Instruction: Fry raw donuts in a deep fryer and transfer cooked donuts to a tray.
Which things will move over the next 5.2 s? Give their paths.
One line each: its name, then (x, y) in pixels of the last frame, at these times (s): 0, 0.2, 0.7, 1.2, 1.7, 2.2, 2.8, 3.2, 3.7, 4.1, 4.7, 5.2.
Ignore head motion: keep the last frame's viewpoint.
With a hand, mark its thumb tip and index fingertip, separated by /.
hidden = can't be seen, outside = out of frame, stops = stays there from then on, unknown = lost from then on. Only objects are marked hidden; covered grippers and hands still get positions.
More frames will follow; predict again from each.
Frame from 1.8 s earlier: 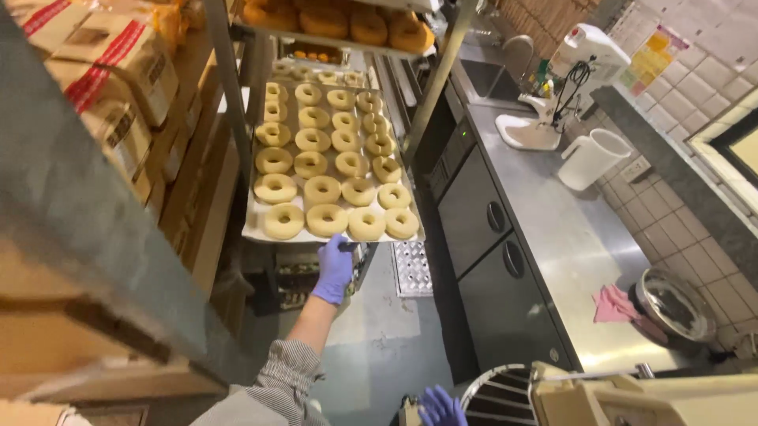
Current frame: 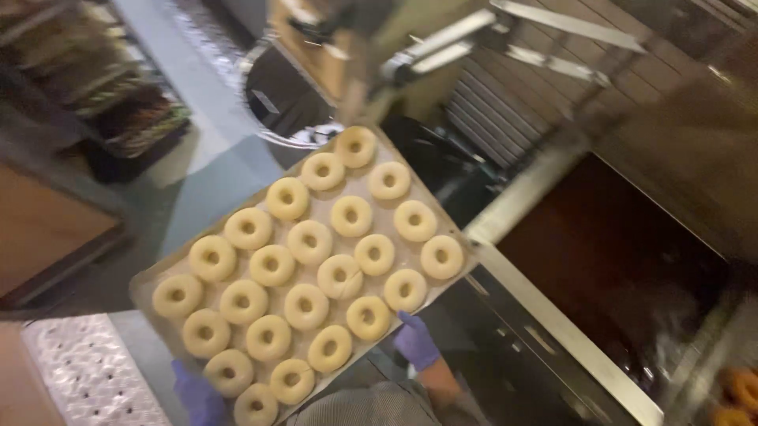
paper-lined baking tray: (306, 278) (330, 299) (417, 360) (432, 372) (395, 372) (411, 375) (421, 386) (414, 387) (419, 386) (417, 384) (417, 379) (419, 390)
raw donut: (442, 257) (471, 285) (563, 383) (564, 362) (533, 354) (534, 354) (544, 420) (587, 321) (692, 249) stops
raw donut: (405, 290) (441, 320) (537, 417) (548, 401) (504, 385) (531, 396) outside (602, 340) (636, 356) stops
raw donut: (415, 220) (489, 277) (653, 415) (629, 390) (536, 344) (572, 371) (595, 388) (567, 364) (572, 368) (553, 358) outside (652, 356)
raw donut: (374, 254) (413, 286) (513, 372) (520, 366) (481, 356) (506, 370) (523, 385) (507, 374) (511, 374) (507, 373) (521, 397) (607, 333)
raw donut: (388, 181) (445, 226) (585, 337) (574, 335) (480, 292) (501, 304) (514, 312) (497, 304) (502, 306) (499, 305) (500, 298) (505, 306)
raw donut: (351, 217) (383, 245) (481, 319) (483, 323) (440, 312) (461, 320) (470, 328) (458, 324) (464, 325) (459, 323) (460, 317) (465, 326)
raw donut: (355, 147) (378, 173) (472, 244) (462, 251) (432, 253) (448, 257) (458, 263) (446, 263) (450, 262) (446, 262) (446, 255) (452, 265)
raw donut: (322, 172) (346, 196) (440, 256) (434, 267) (405, 269) (421, 273) (430, 278) (419, 280) (423, 279) (420, 279) (421, 272) (425, 281)
raw donut: (288, 198) (312, 221) (405, 271) (405, 288) (379, 291) (395, 295) (402, 301) (394, 303) (398, 302) (395, 302) (396, 296) (399, 304)
raw donut: (310, 241) (333, 263) (415, 313) (423, 324) (396, 325) (413, 328) (420, 335) (413, 338) (419, 337) (417, 336) (416, 330) (420, 338)
raw donut: (340, 276) (361, 298) (433, 353) (447, 355) (422, 355) (441, 357) (447, 365) (441, 368) (448, 365) (446, 364) (444, 358) (448, 369)
raw donut: (368, 317) (389, 338) (453, 404) (475, 396) (449, 394) (469, 392) (475, 405) (472, 406) (479, 404) (477, 402) (475, 397) (479, 408)
raw donut: (249, 228) (275, 251) (367, 288) (374, 311) (348, 317) (365, 320) (370, 327) (363, 332) (368, 331) (365, 329) (364, 322) (369, 331)
raw donut: (271, 265) (296, 287) (378, 325) (391, 344) (366, 348) (384, 350) (390, 359) (384, 362) (389, 361) (387, 360) (386, 353) (390, 362)
raw donut: (306, 306) (330, 327) (397, 374) (420, 382) (396, 384) (415, 386) (421, 396) (417, 398) (422, 398) (420, 395) (419, 389) (423, 400)
raw donut: (329, 348) (352, 370) outside outside (419, 425) (441, 425) outside outside outside outside outside outside
raw donut: (212, 258) (241, 281) (332, 307) (345, 337) (319, 346) (335, 349) (341, 355) (334, 362) (339, 361) (338, 358) (336, 352) (339, 361)
raw donut: (243, 302) (269, 324) (345, 353) (367, 376) (343, 384) (363, 386) (366, 396) (362, 402) (367, 399) (367, 397) (364, 391) (367, 401)
raw donut: (268, 337) (293, 360) (358, 397) (387, 414) (365, 419) (386, 419) outside outside outside outside (389, 425) outside
raw donut: (291, 380) (316, 403) outside outside outside outside outside outside outside outside outside outside
raw donut: (176, 296) (208, 317) (296, 334) (315, 371) (290, 383) (306, 387) (310, 395) (306, 403) (311, 402) (309, 400) (307, 392) (310, 402)
raw donut: (205, 334) (234, 355) (308, 375) (335, 408) (312, 418) (332, 421) outside outside outside outside outside outside
raw donut: (229, 373) (256, 396) (318, 422) outside outside outside outside outside outside outside outside outside
raw donut: (256, 406) outside outside outside outside outside outside outside outside outside outside outside
right hand: (395, 317)/(385, 306) (423, 326)/(404, 314) (490, 394)/(470, 371) (505, 389)/(486, 381) (537, 345)/(539, 338) (514, 336)/(524, 326) (508, 393)/(513, 366) (572, 306)/(583, 283) (506, 362)/(502, 354) (485, 297)/(489, 294) (476, 349)/(481, 328) (573, 298)/(587, 274)

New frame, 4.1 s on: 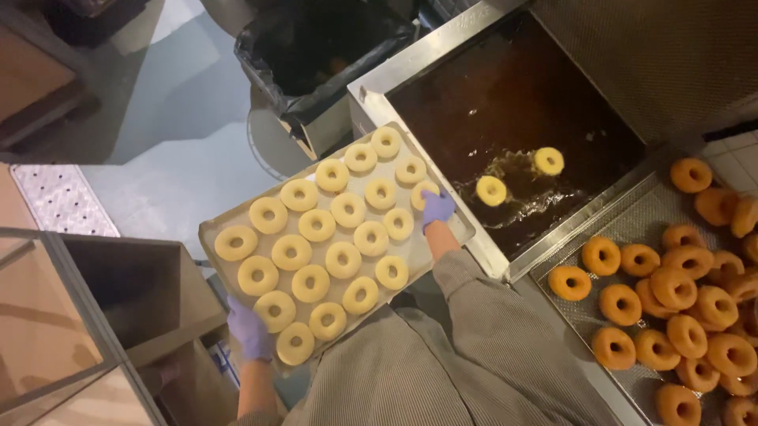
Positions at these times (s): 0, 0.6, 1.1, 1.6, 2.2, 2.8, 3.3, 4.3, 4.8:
paper-lined baking tray: (334, 243) (335, 238) (331, 245) (336, 247) (343, 252) (339, 252) (342, 251) (345, 259) (351, 256)
raw donut: (425, 195) (397, 220) (505, 200) (593, 154) stops
raw donut: (399, 224) (394, 230) (503, 205) (483, 212) stops
raw donut: (411, 170) (413, 164) (415, 171) (409, 176) (374, 195) (457, 166) (475, 148) stops
raw donut: (380, 193) (382, 187) (384, 194) (381, 197) (385, 202) (470, 172) (478, 193) stops
raw donut: (385, 142) (387, 135) (393, 142) (383, 146) (380, 153) (388, 145) (377, 139) (372, 155) (461, 169)
raw donut: (360, 157) (362, 150) (366, 157) (359, 161) (357, 168) (363, 161) (360, 158) (376, 161) (439, 192)
raw donut: (348, 209) (348, 203) (379, 205) (331, 221) (307, 241) (332, 212) (322, 198) (298, 224) (305, 239)
raw donut: (371, 238) (371, 233) (370, 240) (374, 242) (380, 245) (378, 243) (381, 242) (383, 246) (387, 243)
raw donut: (392, 272) (392, 268) (391, 275) (395, 277) (402, 280) (400, 279) (402, 276) (406, 279) (410, 277)
raw donut: (298, 194) (299, 188) (300, 194) (301, 199) (308, 201) (304, 199) (308, 198) (310, 205) (313, 201)
raw donut: (316, 225) (316, 219) (316, 225) (318, 229) (326, 232) (323, 231) (327, 229) (329, 235) (332, 231)
raw donut: (342, 259) (342, 255) (341, 261) (345, 265) (353, 267) (350, 266) (354, 264) (356, 269) (361, 266)
raw donut: (360, 295) (360, 291) (359, 298) (364, 300) (371, 303) (367, 302) (371, 300) (375, 305) (380, 301)
raw donut: (268, 214) (267, 209) (266, 213) (269, 220) (277, 223) (273, 221) (277, 219) (280, 226) (284, 222)
raw donut: (291, 252) (290, 247) (289, 252) (293, 258) (301, 261) (297, 259) (301, 258) (305, 263) (309, 258)
raw donut: (310, 283) (309, 278) (307, 284) (313, 289) (321, 291) (316, 291) (321, 288) (325, 294) (330, 291)
raw donut: (327, 321) (326, 316) (323, 323) (330, 327) (340, 330) (334, 330) (340, 327) (345, 332) (349, 328)
raw donut: (236, 243) (235, 236) (232, 241) (236, 248) (246, 252) (241, 250) (245, 247) (249, 256) (253, 251)
raw donut: (257, 276) (256, 271) (254, 276) (259, 281) (268, 284) (263, 283) (268, 281) (272, 289) (276, 284)
raw donut: (275, 311) (273, 306) (270, 312) (277, 318) (286, 321) (280, 320) (286, 318) (291, 325) (296, 320)
raw donut: (295, 343) (294, 338) (291, 345) (298, 350) (308, 354) (302, 353) (307, 350) (312, 356) (317, 352)
left hand: (228, 293)/(244, 298) (227, 293)/(244, 297) (226, 295)/(245, 297) (230, 302)/(247, 305) (239, 306)/(255, 311) (235, 304)/(249, 305) (244, 304)/(256, 310) (244, 311)/(259, 313) (251, 308)/(263, 310)
right hand: (425, 190)/(430, 188) (397, 223)/(407, 208) (502, 194)/(521, 172) (405, 201)/(398, 195) (407, 180)/(418, 164) (468, 173)/(489, 150) (409, 142)/(406, 144) (409, 153)/(421, 129) (413, 139)/(415, 134)

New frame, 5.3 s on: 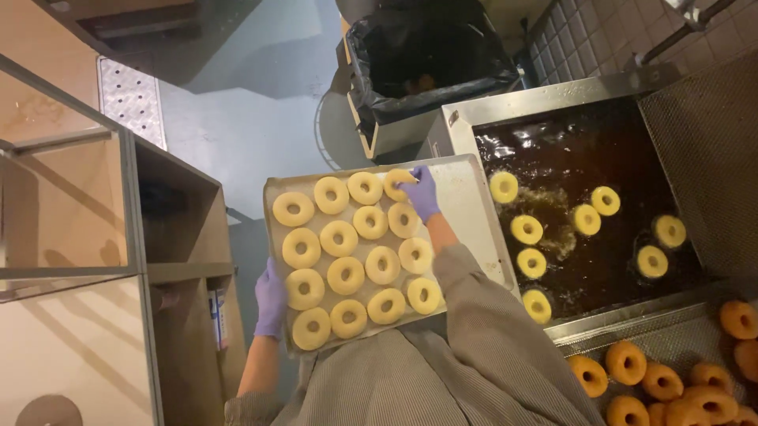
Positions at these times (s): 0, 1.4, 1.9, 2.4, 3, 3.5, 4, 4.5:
paper-lined baking tray: (385, 251) (375, 246) (370, 242) (370, 241) (368, 243) (371, 235) (365, 237) (376, 243)
raw donut: (403, 219) (624, 185) (624, 185) (624, 185) (624, 185) (624, 185) (624, 185) hidden
raw donut: (416, 254) (426, 252) (446, 290) (527, 253) (538, 209) (572, 166) stops
raw donut: (424, 295) (422, 294) (426, 308) (431, 290) (429, 290) (444, 274) (524, 225) (532, 193)
raw donut: (293, 208) (284, 201) stops
raw donut: (301, 247) (291, 243) (291, 239) (292, 238) (288, 240) (292, 236) stops
raw donut: (304, 289) (292, 285) (290, 282) (293, 280) (289, 282) (293, 278) (290, 278) (296, 283)
raw donut: (311, 328) (298, 325) (296, 323) (299, 321) (295, 323) (300, 319) (297, 319) (302, 324)
left hand: (271, 260)/(279, 268) (259, 251)/(271, 263) (259, 247)/(268, 256) (260, 247)/(270, 257) (255, 249)/(268, 259) (261, 244)/(272, 251) (258, 244)/(267, 253) (262, 253)/(267, 259)
right hand: (401, 185)/(410, 178) (405, 253)/(416, 243) (421, 299)/(426, 282) (492, 264)/(504, 251) (524, 215)/(529, 206) (412, 298)/(421, 289) (488, 254)/(495, 239) (440, 183)/(442, 174)

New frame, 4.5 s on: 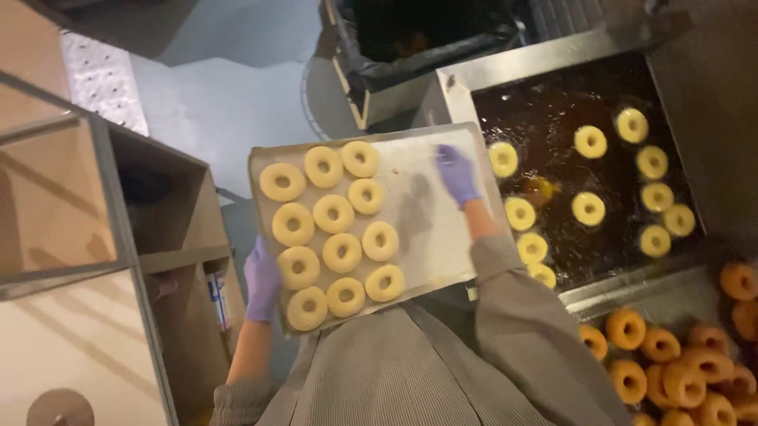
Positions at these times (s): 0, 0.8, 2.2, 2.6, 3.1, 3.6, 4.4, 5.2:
raw donut: (360, 159) (367, 194) hidden hidden hidden hidden hidden hidden
raw donut: (379, 240) (379, 241) (390, 272) (400, 281) (522, 181) hidden hidden hidden
raw donut: (385, 283) (384, 281) (380, 292) (395, 289) (520, 188) hidden hidden hidden
raw donut: (333, 213) (330, 212) (329, 218) (333, 215) (331, 215) (328, 224) (408, 203) (544, 175)
raw donut: (345, 296) (343, 295) (340, 301) (343, 298) (344, 299) (340, 311) (344, 306) (336, 300)
raw donut: (282, 181) (278, 181) (276, 186) (282, 181) (277, 183) (272, 194) (275, 191) (271, 185)
left hand: (260, 241)/(266, 245) (260, 238)/(268, 245) (261, 240)/(273, 251) (258, 236)/(269, 246) (264, 243)/(269, 246) (271, 248)/(280, 249) (262, 247)/(271, 251) (275, 241)/(283, 244)
right hand: (441, 157)/(442, 146) (371, 197)/(374, 179) (391, 267)/(394, 249) (408, 286)/(412, 267) (514, 173)/(533, 152) (333, 164)/(339, 155) (414, 201)/(430, 176) (352, 255)/(356, 239)

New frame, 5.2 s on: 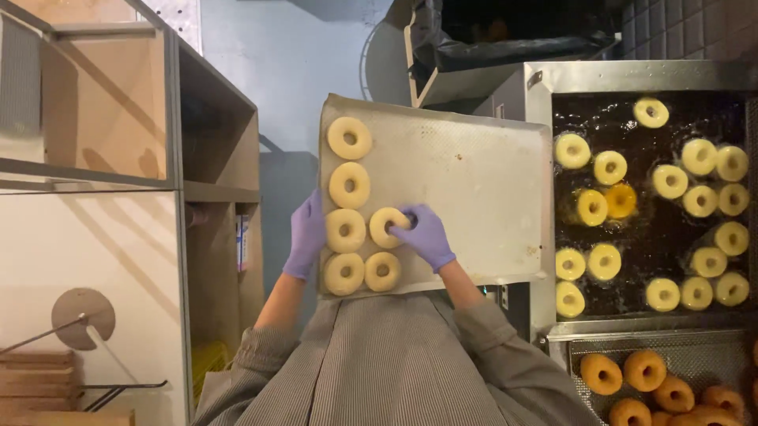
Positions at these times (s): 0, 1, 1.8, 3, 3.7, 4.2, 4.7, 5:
raw donut: (388, 227) (482, 236) (608, 164) hidden hidden hidden hidden hidden
raw donut: (381, 271) (477, 244) (617, 182) hidden hidden hidden hidden hidden
raw donut: (349, 137) (349, 130) (357, 137) (595, 189) (618, 173) stops
raw donut: (349, 185) (348, 178) (357, 184) (583, 199) (593, 223) (593, 223) (593, 223) hidden
raw donut: (345, 230) (342, 223) (355, 229) (352, 229) (352, 230) (364, 274) (507, 226) (595, 219)
raw donut: (345, 273) (339, 267) (354, 273) (352, 271) (358, 270) (347, 270) (503, 232) (589, 224)
left hand: (319, 196)/(324, 201) (313, 184)/(320, 203) (328, 194)/(331, 194) (327, 193)/(329, 204) (332, 191)/(336, 198) (329, 191)/(335, 199) (329, 181)/(330, 196) (318, 186)/(317, 203)
right hand: (389, 230)/(396, 215) (472, 244)/(484, 229) (371, 131)/(369, 123) (584, 183)/(611, 173) (359, 231)/(363, 216) (374, 268)/(360, 236) (501, 243)/(524, 208) (596, 216)/(629, 200)

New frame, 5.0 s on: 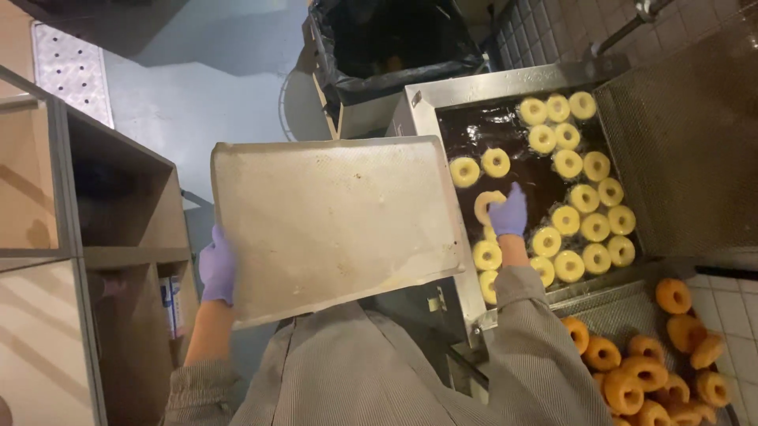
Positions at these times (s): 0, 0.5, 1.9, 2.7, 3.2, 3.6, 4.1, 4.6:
paper-lined baking tray: (338, 225) (312, 251) outside outside stops
metal tongs: hidden hidden outside outside outside (613, 343) (609, 251) (611, 231)
raw donut: (491, 205) (515, 170) hidden hidden hidden hidden hidden hidden
raw donut: (488, 211) (481, 170) hidden hidden hidden hidden hidden hidden
left hand: (217, 226)/(226, 244) (180, 279)/(198, 294) outside outside (234, 368)/(226, 367) (331, 232)/(338, 225) (407, 147)/(417, 141) (420, 46)/(423, 49)
right hand: (491, 202)/(513, 182) (442, 293)/(447, 283) outside outside outside (561, 351)/(568, 360) (590, 265)/(591, 270) (586, 249)/(586, 267)

